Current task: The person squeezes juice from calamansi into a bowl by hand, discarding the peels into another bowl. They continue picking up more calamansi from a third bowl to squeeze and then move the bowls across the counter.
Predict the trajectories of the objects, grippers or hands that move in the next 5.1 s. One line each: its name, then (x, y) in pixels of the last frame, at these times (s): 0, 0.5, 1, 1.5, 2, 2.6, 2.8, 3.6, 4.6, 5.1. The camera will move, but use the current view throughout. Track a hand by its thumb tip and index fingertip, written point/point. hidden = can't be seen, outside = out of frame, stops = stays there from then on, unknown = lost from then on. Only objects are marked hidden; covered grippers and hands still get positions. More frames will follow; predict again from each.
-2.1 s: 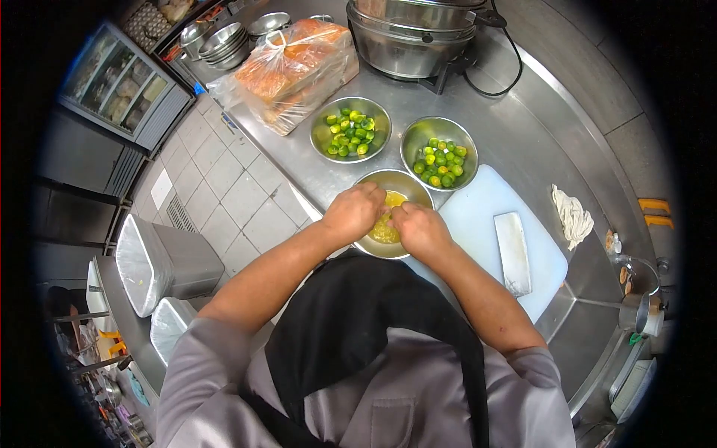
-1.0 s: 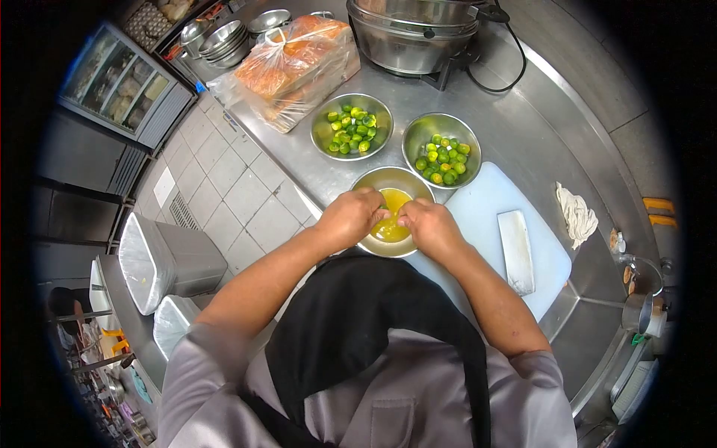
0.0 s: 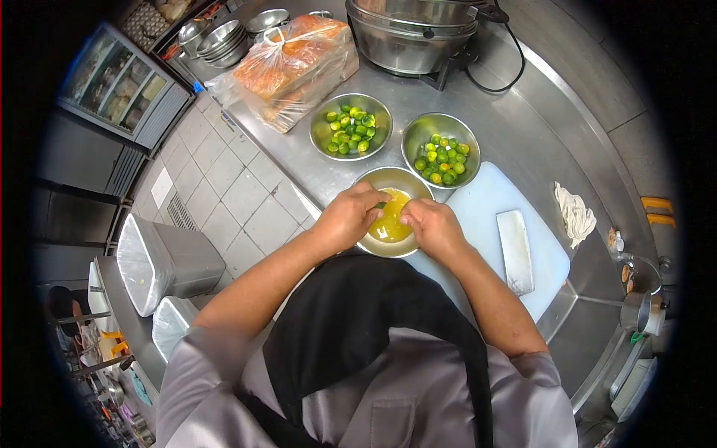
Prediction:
green calamansi: hidden hidden hidden hidden hidden (397, 182) hidden hidden (375, 202) hidden
left hand: (383, 212)/(385, 201) (392, 217)/(384, 211) (393, 219)/(393, 213) (350, 134)/(344, 113) (425, 162)/(429, 154) (397, 190)/(402, 175) (383, 212)/(378, 206) (375, 215)/(380, 202) (374, 203)/(383, 195) (379, 215)/(375, 211)
right hand: (405, 215)/(404, 207) (406, 222)/(403, 205) (400, 217)/(408, 215) (411, 137)/(406, 120) (433, 170)/(437, 163) (437, 160)/(436, 160) (437, 164)/(436, 160) (393, 220)/(402, 217) (394, 214)/(394, 206) (388, 222)/(402, 216)

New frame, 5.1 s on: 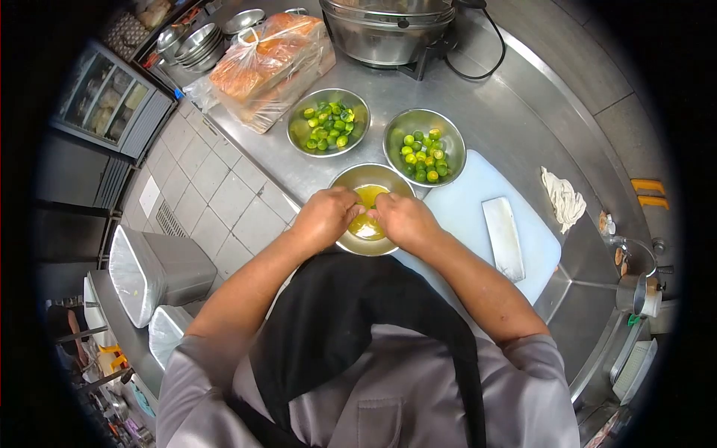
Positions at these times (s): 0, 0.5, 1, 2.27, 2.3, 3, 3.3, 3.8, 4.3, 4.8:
green calamansi: hidden hidden hidden (386, 220) (382, 220) (382, 212) (382, 209) (382, 204) stops
left hand: (359, 210)/(355, 206) (354, 206)/(354, 199) (377, 137)/(381, 120) (418, 159)/(424, 146) (419, 156)/(425, 142) (368, 211)/(360, 202) (372, 209)/(366, 201) (366, 206)/(362, 195) (364, 205)/(357, 204) (357, 205)/(364, 191)
right hand: (369, 216)/(383, 210) (368, 210)/(376, 206) (425, 144)/(423, 140) (385, 231)/(382, 215) (383, 231)/(379, 216) (376, 206)/(385, 204) (388, 204)/(391, 203) (380, 213)/(390, 209) (378, 208)/(385, 210) (384, 208)/(382, 197)

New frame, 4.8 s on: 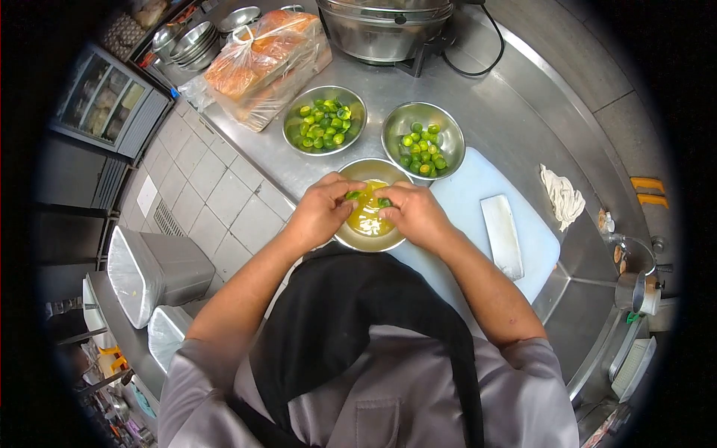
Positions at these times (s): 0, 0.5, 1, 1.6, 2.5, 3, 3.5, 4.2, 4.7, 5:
green calamansi: (384, 203) (371, 174) (356, 146) hidden hidden hidden hidden hidden hidden hidden
green calamansi: hidden hidden hidden hidden (399, 192) (374, 209) (394, 200) (375, 209) hidden hidden
left hand: (354, 204)/(361, 190) (360, 206)/(347, 208) (333, 144)/(329, 132) (412, 144)/(411, 141) (345, 205)/(346, 188) (363, 209)/(351, 203) (352, 202)/(353, 195) (367, 204)/(357, 203) (372, 208)/(368, 204) (367, 216)/(365, 213)
right hand: (381, 208)/(379, 196) (372, 217)/(386, 212) (366, 163)/(366, 148) (431, 133)/(429, 127) (396, 203)/(395, 184) (373, 218)/(385, 213) (385, 209)/(384, 193) (379, 213)/(379, 205) (380, 209)/(379, 203) (381, 217)/(380, 217)

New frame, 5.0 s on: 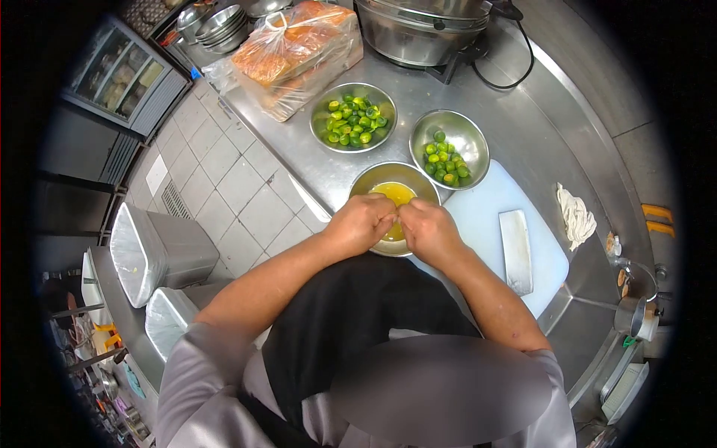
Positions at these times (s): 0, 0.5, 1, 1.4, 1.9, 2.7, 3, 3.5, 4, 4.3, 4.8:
green calamansi: hidden hidden hidden (455, 138) (456, 181) (396, 203) (402, 206) (412, 212) hidden hidden hidden
left hand: (392, 220)/(390, 216) (365, 109)/(363, 91) (441, 140)/(440, 138) (443, 136)/(443, 133) (445, 144)/(446, 142) (381, 203)/(379, 194) (393, 201)/(389, 196) (382, 208)/(380, 197) (386, 208)/(375, 205) (384, 203)/(386, 191) (388, 214)/(377, 209)
right hand: (406, 221)/(405, 222) (438, 128)/(441, 118) (438, 153)/(441, 147) (455, 141)/(458, 131) (451, 188)/(452, 174) (391, 212)/(405, 208) (401, 217)/(413, 215) (408, 220)/(414, 210) (398, 211)/(410, 213) (415, 198)/(417, 196) (392, 221)/(408, 219)

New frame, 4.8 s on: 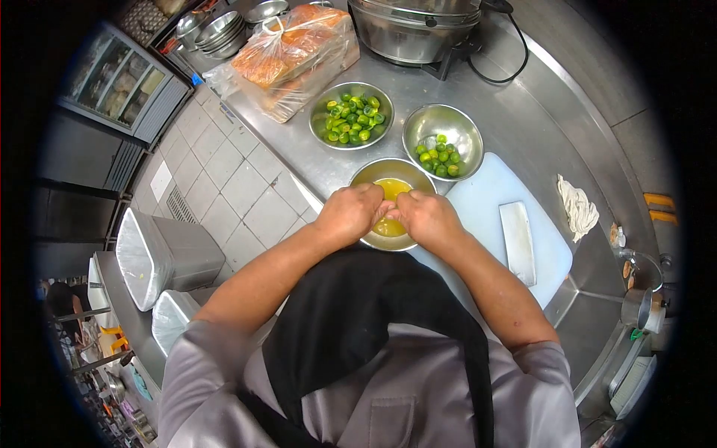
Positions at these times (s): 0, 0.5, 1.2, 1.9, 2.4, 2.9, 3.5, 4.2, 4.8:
green calamansi: hidden hidden hidden (392, 150) hidden hidden (384, 194) hidden hidden
left hand: (387, 207)/(376, 203) (388, 205)/(389, 198) (428, 148)/(436, 147) (397, 162)/(402, 146) (386, 207)/(382, 198) (387, 203)/(384, 200) (384, 199)/(382, 191) (381, 181)/(377, 171) (422, 134)/(427, 126)
right hand: (391, 214)/(407, 211) (391, 207)/(405, 206) (448, 136)/(445, 134) (396, 217)/(401, 213) (406, 211)/(407, 203) (398, 214)/(408, 212) (400, 213)/(407, 207) (387, 196)/(397, 190) (443, 131)/(445, 121)

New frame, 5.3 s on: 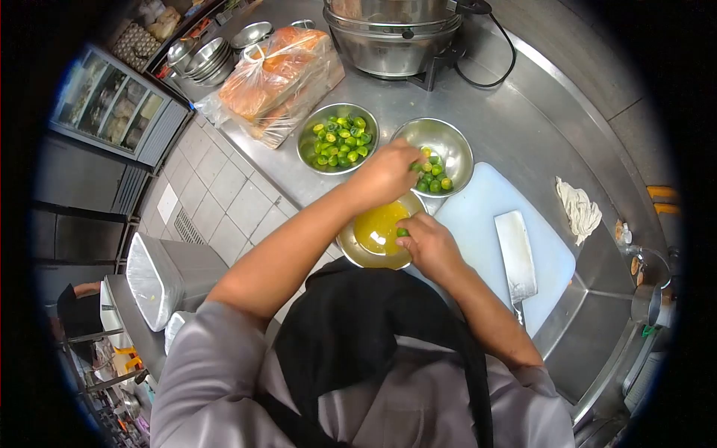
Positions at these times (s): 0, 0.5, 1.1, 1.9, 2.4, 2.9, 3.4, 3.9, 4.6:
green calamansi: (416, 167) (391, 188) (359, 216) hidden hidden hidden hidden hidden hidden
green calamansi: (402, 233) (385, 228) (410, 222) hidden hidden hidden hidden hidden hidden
left hand: (411, 174)/(417, 164) (375, 228)/(366, 223) (364, 227)/(367, 213) (376, 234)/(369, 232) (375, 232)/(369, 228) (329, 145)/(319, 123) (425, 164)/(436, 160) (379, 177)/(378, 160) (374, 229)/(366, 223)
right hand: (400, 241)/(401, 225) (381, 238)/(394, 229) (403, 230)/(402, 219) (383, 237)/(396, 233) (391, 239)/(400, 235) (417, 146)/(420, 135) (404, 241)/(402, 226) (394, 239)/(390, 223) (388, 233)/(400, 232)

